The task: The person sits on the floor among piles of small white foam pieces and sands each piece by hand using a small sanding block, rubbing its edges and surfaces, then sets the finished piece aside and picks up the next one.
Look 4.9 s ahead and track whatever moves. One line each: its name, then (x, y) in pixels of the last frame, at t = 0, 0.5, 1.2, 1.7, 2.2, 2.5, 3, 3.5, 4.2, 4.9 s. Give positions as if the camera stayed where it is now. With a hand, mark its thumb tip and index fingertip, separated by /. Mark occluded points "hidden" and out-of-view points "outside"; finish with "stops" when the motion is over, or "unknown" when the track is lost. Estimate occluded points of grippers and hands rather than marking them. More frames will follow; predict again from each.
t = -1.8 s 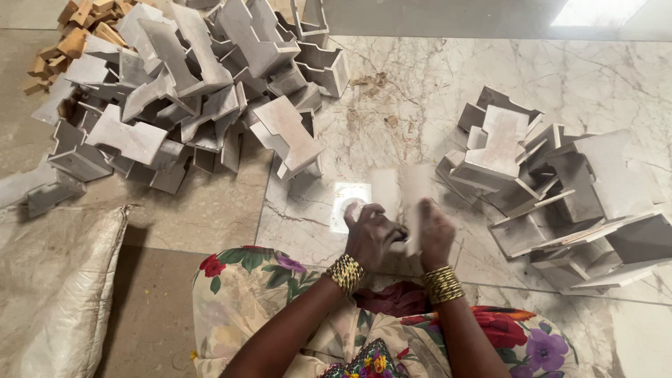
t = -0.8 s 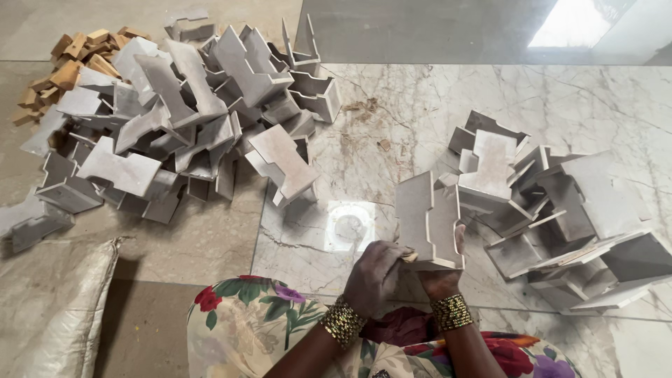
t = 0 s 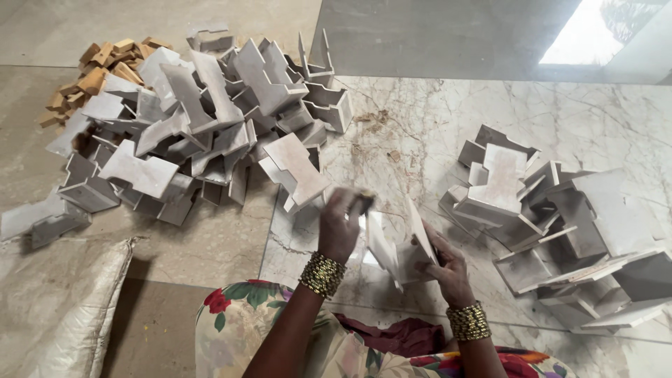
small dark sanding block: (362, 203) (367, 211) (388, 238) (404, 242) (402, 258) (404, 264) (407, 274) (410, 283) (378, 259) hidden
white notched foam holder: (402, 244) (412, 238) (443, 231) (430, 238) (430, 232) (403, 234) (388, 233) (433, 229) (393, 238) (393, 246)
left hand: (360, 199)/(362, 191) (358, 210)/(358, 203) (385, 240)/(383, 239) (401, 247)/(405, 242) (397, 266)/(398, 258) (397, 271)/(401, 264) (405, 270)/(403, 269) (407, 293)/(412, 282) (374, 256)/(377, 254) (385, 284)/(375, 255)
right hand: (425, 269)/(422, 226) (429, 250)/(425, 234) (468, 247)/(444, 239) (455, 254)/(427, 245) (442, 243)/(430, 243) (409, 245)/(430, 227) (392, 258)/(420, 222) (445, 225)/(468, 214) (392, 263)/(390, 255) (380, 246)/(378, 248)

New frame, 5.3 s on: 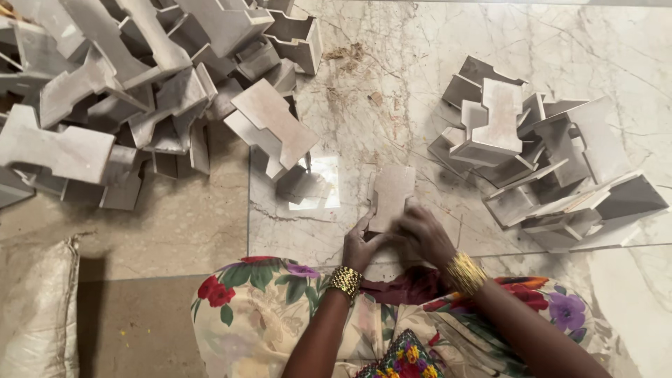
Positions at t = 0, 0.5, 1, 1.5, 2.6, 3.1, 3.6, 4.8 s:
small dark sanding block: hidden (438, 212) (428, 211) hidden hidden hidden hidden (378, 206)
white notched foam holder: (391, 202) (385, 201) (387, 214) (387, 221) (392, 207) (361, 213) (367, 206) (427, 110)
left hand: (388, 237)/(374, 208) (389, 211)/(376, 197) (401, 235)/(398, 221) (396, 239)/(394, 234) (372, 202)/(377, 192) (322, 200)/(319, 185) (312, 204)/(315, 200) (359, 205)/(361, 197)
right hand: (399, 224)/(396, 220) (447, 205)/(440, 201) (433, 210)/(427, 203) (394, 204)/(387, 196) (401, 222)/(402, 209) (400, 228)/(390, 216) (376, 227)/(375, 218) (388, 200)/(384, 188)

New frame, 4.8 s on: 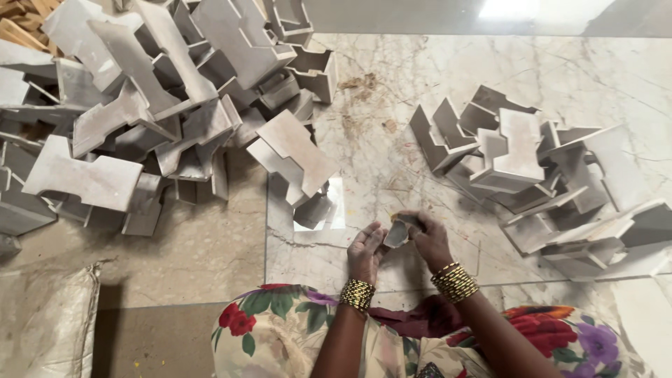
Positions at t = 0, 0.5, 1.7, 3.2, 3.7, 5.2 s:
small dark sanding block: (397, 232) (379, 232) hidden (432, 229) hidden hidden
white notched foam holder: (294, 155) (294, 155) (294, 155) (402, 241) (401, 233) (401, 221)
left hand: (378, 231)/(379, 223) (370, 235)/(375, 232) (350, 229)/(354, 225) (382, 240)/(384, 230) (357, 240)/(387, 226) (406, 260)/(394, 236)
right hand: (407, 226)/(402, 214) (384, 242)/(384, 223) (326, 211)/(317, 209) (439, 238)/(439, 224) (399, 244)/(396, 234) (399, 200)/(397, 197)

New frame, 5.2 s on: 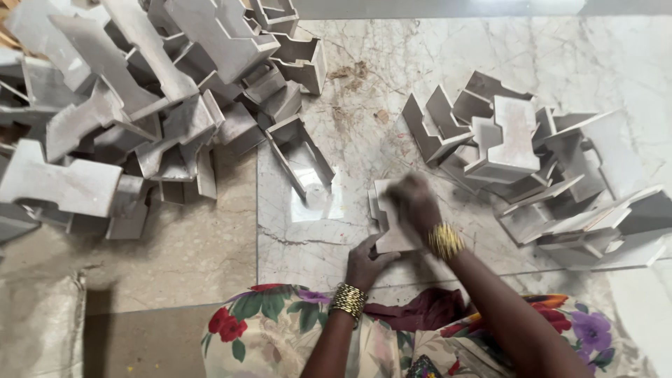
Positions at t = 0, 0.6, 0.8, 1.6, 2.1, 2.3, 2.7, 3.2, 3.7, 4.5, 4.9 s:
small dark sanding block: hidden (447, 227) (444, 229) hidden hidden hidden hidden (475, 212) (466, 211) (456, 220) (451, 226)
white notched foam holder: (393, 217) (408, 237) (421, 236) (451, 247) (446, 241) (444, 240) (433, 234) (448, 240) (435, 237) (438, 234) (448, 251)
left hand: (399, 256)/(386, 231) (381, 259)/(391, 252) (388, 249)/(390, 234) (393, 238)/(389, 223) (393, 237)/(382, 219) (392, 237)/(380, 219) (396, 238)/(368, 217) (434, 272)/(383, 215) (428, 277)/(388, 226) (415, 256)/(383, 215) (422, 263)/(432, 208)
right hand: (390, 195)/(388, 192) (456, 227)/(454, 216) (451, 228)/(449, 218) (404, 257)/(399, 253) (415, 260)/(410, 252) (399, 262)/(394, 257) (412, 260)/(423, 247) (482, 208)/(485, 197) (455, 217)/(451, 211) (414, 278)/(410, 268) (455, 222)/(451, 214)

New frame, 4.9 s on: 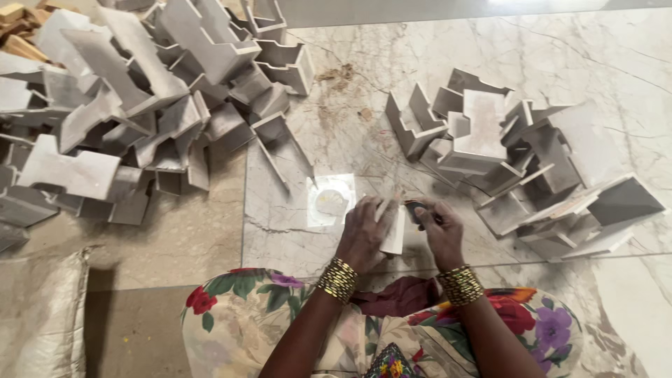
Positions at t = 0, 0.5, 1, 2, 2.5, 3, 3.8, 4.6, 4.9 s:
small dark sanding block: (416, 212) (388, 221) (357, 238) (520, 219) (506, 201) (441, 205) (480, 204) (405, 191) (376, 186)
white notched foam holder: (390, 226) (378, 229) (389, 223) (468, 216) (487, 201) (495, 221) stops
white notched foam holder: (282, 150) (282, 150) (282, 150) (282, 150) (282, 150) (282, 149) (366, 196) (366, 223) (361, 227)
left hand: (390, 248)/(394, 193) (385, 267)/(349, 196) (389, 237)/(367, 196) (459, 229)/(451, 221) (471, 216)/(463, 207) (314, 147)/(293, 145) (391, 208)/(392, 191) (339, 213)/(376, 216) (340, 215)/(369, 219)
right hand: (420, 208)/(416, 201) (387, 231)/(386, 221) (357, 241)/(358, 222) (527, 210)/(526, 203) (509, 196)/(512, 189) (448, 202)/(445, 197) (485, 196)/(489, 191) (353, 264)/(350, 250) (378, 185)/(376, 177)

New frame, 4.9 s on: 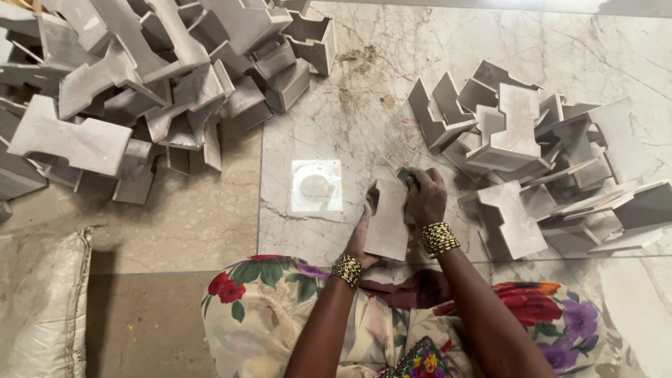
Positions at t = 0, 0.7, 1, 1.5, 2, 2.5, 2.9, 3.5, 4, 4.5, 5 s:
small dark sanding block: (407, 177) (392, 201) (392, 213) (393, 232) (390, 189) (451, 227) (427, 239) (415, 203) (422, 192) (417, 203) (458, 244)
white notched foam holder: (387, 218) (383, 221) (393, 220) (392, 212) (388, 223) (395, 203) (397, 210) (392, 216) (399, 226) (394, 228) (386, 207)
left hand: (365, 205)/(394, 210) (360, 203)/(400, 207) (367, 206)/(406, 214) (366, 202)/(404, 208) (362, 200)/(399, 201) (402, 245)/(402, 217) (389, 219)/(397, 213) (366, 203)/(395, 199) (355, 206)/(397, 202) (354, 200)/(400, 198) (405, 226)/(391, 235)
right hand: (410, 176)/(408, 168) (396, 206)/(390, 195) (404, 210)/(398, 198) (399, 237)/(394, 224) (391, 192)/(389, 182) (451, 226)/(451, 210) (439, 238)/(433, 227) (416, 204)/(412, 197) (422, 199)/(420, 190) (414, 213)/(413, 200) (461, 240)/(472, 222)

